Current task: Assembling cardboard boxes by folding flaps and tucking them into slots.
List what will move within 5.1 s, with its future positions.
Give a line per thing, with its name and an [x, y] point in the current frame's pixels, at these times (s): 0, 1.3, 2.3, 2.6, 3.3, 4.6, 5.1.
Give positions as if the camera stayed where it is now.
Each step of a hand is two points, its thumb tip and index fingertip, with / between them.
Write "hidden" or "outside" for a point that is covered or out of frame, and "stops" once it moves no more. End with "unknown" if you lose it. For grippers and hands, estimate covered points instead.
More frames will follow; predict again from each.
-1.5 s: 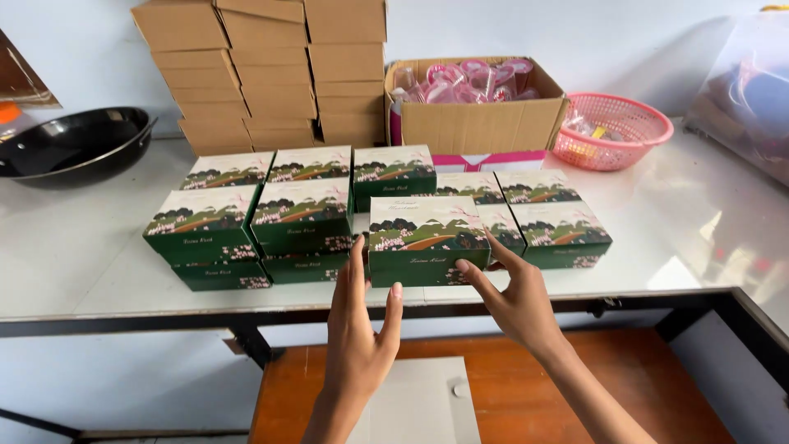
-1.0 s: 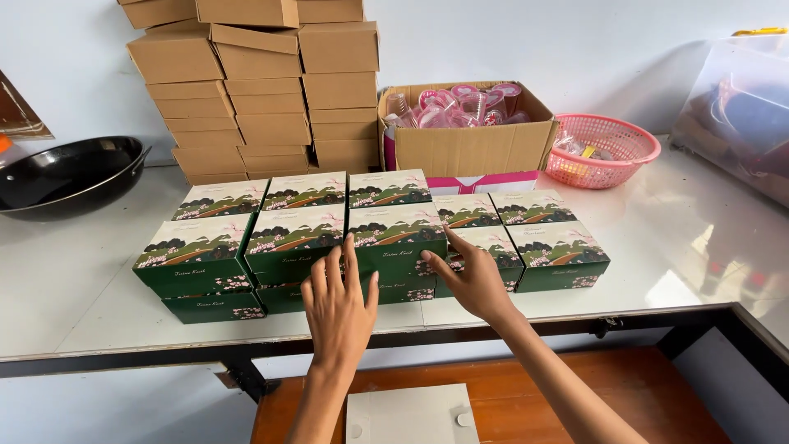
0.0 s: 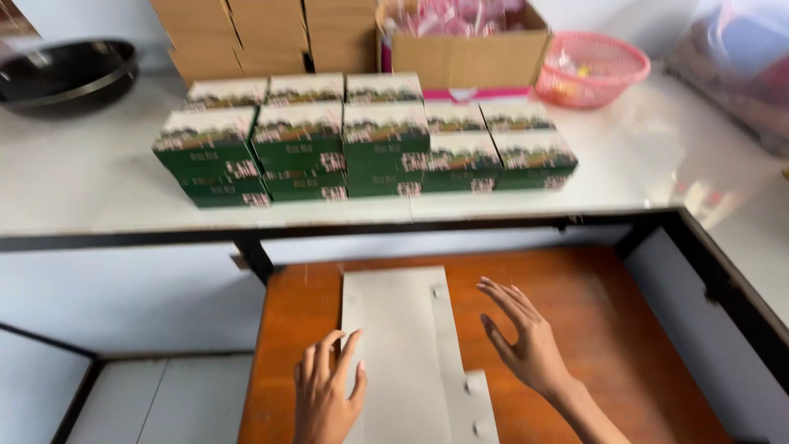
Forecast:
grey and green cardboard box blank: [404, 368] [400, 406] [401, 391] [401, 392] [395, 398] stops
left hand: [359, 364]/[359, 334] outside outside outside outside outside outside
right hand: [483, 318]/[479, 286] outside outside outside outside outside outside

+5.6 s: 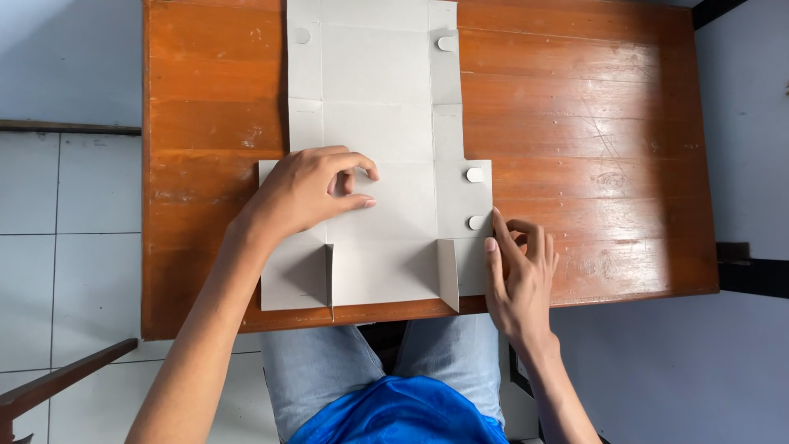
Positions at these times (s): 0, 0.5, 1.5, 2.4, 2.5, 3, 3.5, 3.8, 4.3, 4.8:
left hand: [363, 205]/[369, 183] [370, 187]/[372, 178] [382, 206]/[387, 174] [259, 211]/[268, 181] [251, 239]/[232, 203] [283, 257]/[257, 213] [335, 214]/[342, 178] [335, 217]/[344, 174] [318, 217]/[345, 174] [268, 248]/[326, 202]
right hand: [493, 242]/[494, 213] [500, 244]/[476, 201] [462, 233]/[428, 203] [449, 368]/[421, 324] [396, 340]/[374, 295] [359, 288]/[347, 242] [358, 297]/[352, 254] [357, 301]/[354, 257] [367, 321]/[354, 291] [472, 238]/[447, 213]

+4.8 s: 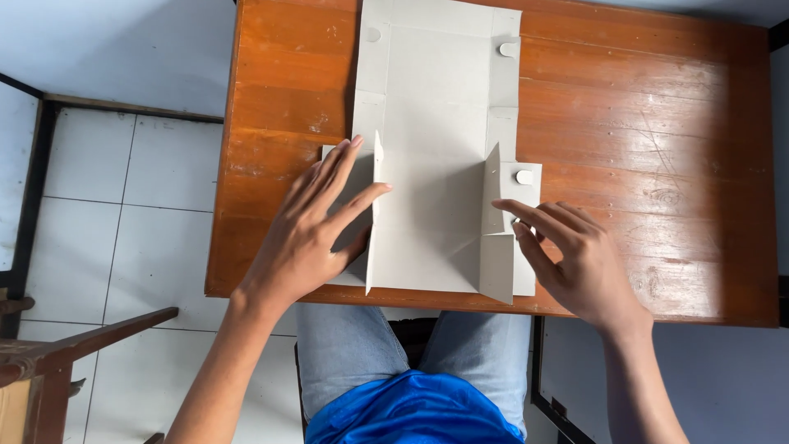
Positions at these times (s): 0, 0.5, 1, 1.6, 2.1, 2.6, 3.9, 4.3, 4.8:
grey and green cardboard box blank: [434, 153] [434, 154] [436, 151] [444, 128] [460, 119] [477, 121] [466, 123] stops
left hand: [327, 221]/[389, 182] [365, 281]/[367, 207] [384, 261]/[363, 188] [455, 231]/[457, 179] [433, 218]/[477, 202] [484, 227]/[494, 202] [459, 229]/[505, 202] [466, 231]/[506, 205] [473, 228]/[499, 197]
right hand: [522, 230]/[500, 203] [533, 252]/[523, 221] [498, 272]/[517, 219] [513, 211]/[525, 174] [538, 211]/[531, 240] [525, 209]/[510, 229] [531, 213]/[524, 240] stops

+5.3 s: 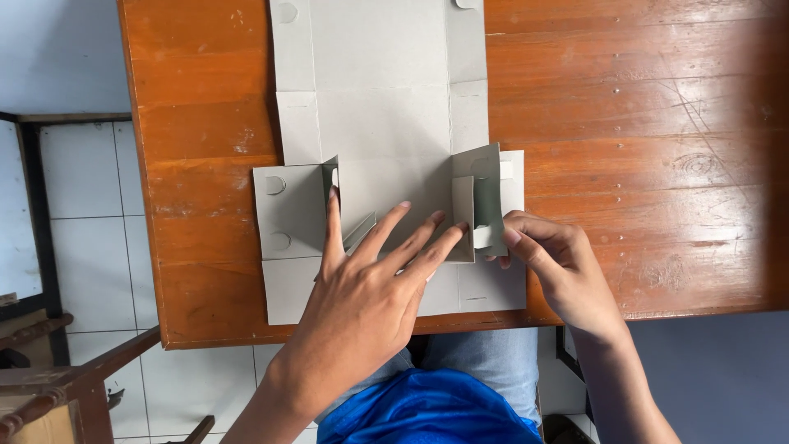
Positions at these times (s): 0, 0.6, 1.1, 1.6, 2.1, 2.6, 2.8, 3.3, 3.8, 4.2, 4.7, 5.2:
grey and green cardboard box blank: [387, 138] [377, 143] [375, 143] [371, 143] [370, 148] [384, 145] [391, 143] [388, 141] [376, 142] [375, 143] [371, 143] [365, 146]
left hand: [426, 273]/[457, 226] [421, 282]/[448, 230] [411, 274]/[449, 230] [416, 273]/[444, 223] [480, 282]/[435, 230] [476, 261]/[457, 242] [484, 265]/[461, 239] [474, 262]/[463, 234] [464, 251]/[461, 209] [436, 244]/[457, 210] [435, 247]/[463, 212] [442, 268]/[449, 232]
right hand: [506, 228]/[498, 266] [498, 236]/[493, 273] [487, 234]/[490, 261] [483, 230]/[488, 268] [478, 231]/[481, 270] [484, 234]/[486, 259] [482, 234]/[486, 263] [489, 227]/[492, 260] [483, 243]/[479, 257] [474, 266]/[480, 257] [475, 261]/[472, 252] [496, 234]/[523, 262]

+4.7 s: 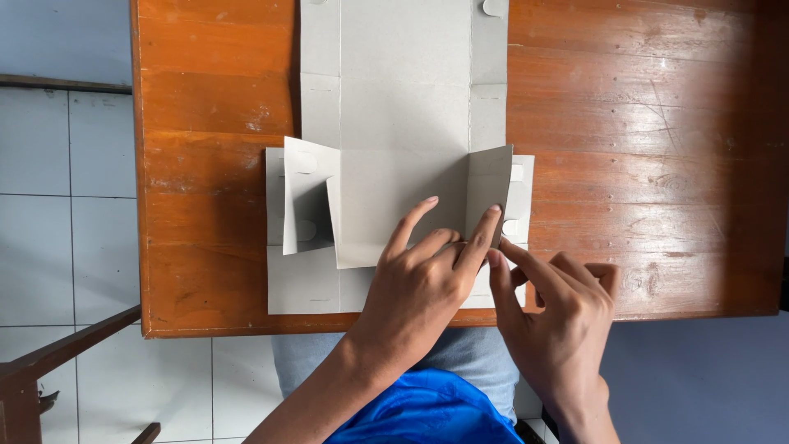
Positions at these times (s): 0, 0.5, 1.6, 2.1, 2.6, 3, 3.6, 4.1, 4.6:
grey and green cardboard box blank: [404, 131] [400, 133] [369, 151] [344, 144] [327, 146] [324, 147] [332, 143] [334, 140] [335, 138]
left hand: [458, 239]/[494, 205] [472, 257]/[493, 220] [300, 236]/[300, 262] [297, 237]/[317, 252] [284, 238]/[306, 263] [300, 245]/[308, 256] [310, 237]/[297, 261] [309, 232]/[313, 238] [346, 269]/[271, 199]
right hand: [498, 254]/[494, 246] [515, 230]/[543, 257] [347, 264]/[332, 227] [349, 262]/[329, 219] [347, 255]/[324, 212] [342, 262]/[315, 209] [352, 238]/[327, 218] [342, 235]/[318, 213] [349, 231]/[352, 186]

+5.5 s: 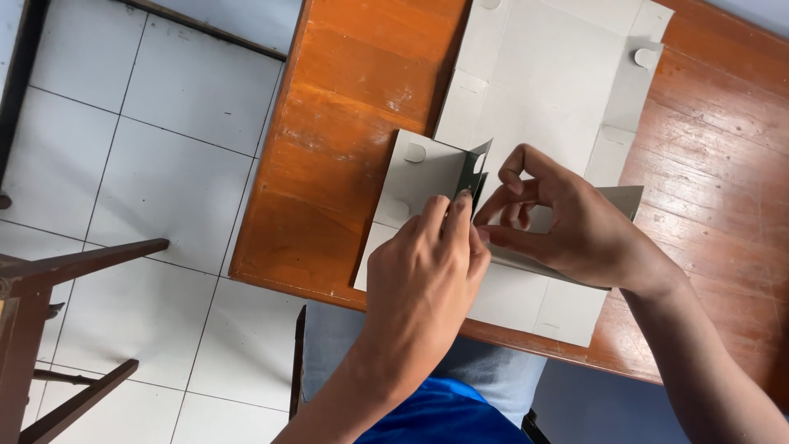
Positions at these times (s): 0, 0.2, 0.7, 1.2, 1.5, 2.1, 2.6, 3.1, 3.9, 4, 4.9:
grey and green cardboard box blank: [536, 142] [536, 144] [538, 145] [555, 146] [557, 146] [557, 154] [556, 149] [542, 143] [533, 146] [535, 146] [573, 144]
left hand: [469, 226]/[462, 201] [471, 230]/[468, 199] [468, 225]/[470, 195] [461, 224]/[462, 170] [463, 218]/[466, 156] [511, 114]/[525, 95] [504, 129]/[526, 91] [576, 138]/[560, 108] [551, 140]/[549, 103] [554, 139]/[551, 103] [429, 112]/[437, 78]
right hand: [480, 239]/[503, 206] [488, 234]/[523, 217] [479, 241]/[467, 224] [497, 207]/[494, 195] [710, 201]/[691, 196] [622, 205]/[632, 178] [630, 221]/[629, 164] [617, 202]/[590, 153] [632, 224]/[610, 222] [632, 222]/[612, 220] [563, 180]/[528, 145]

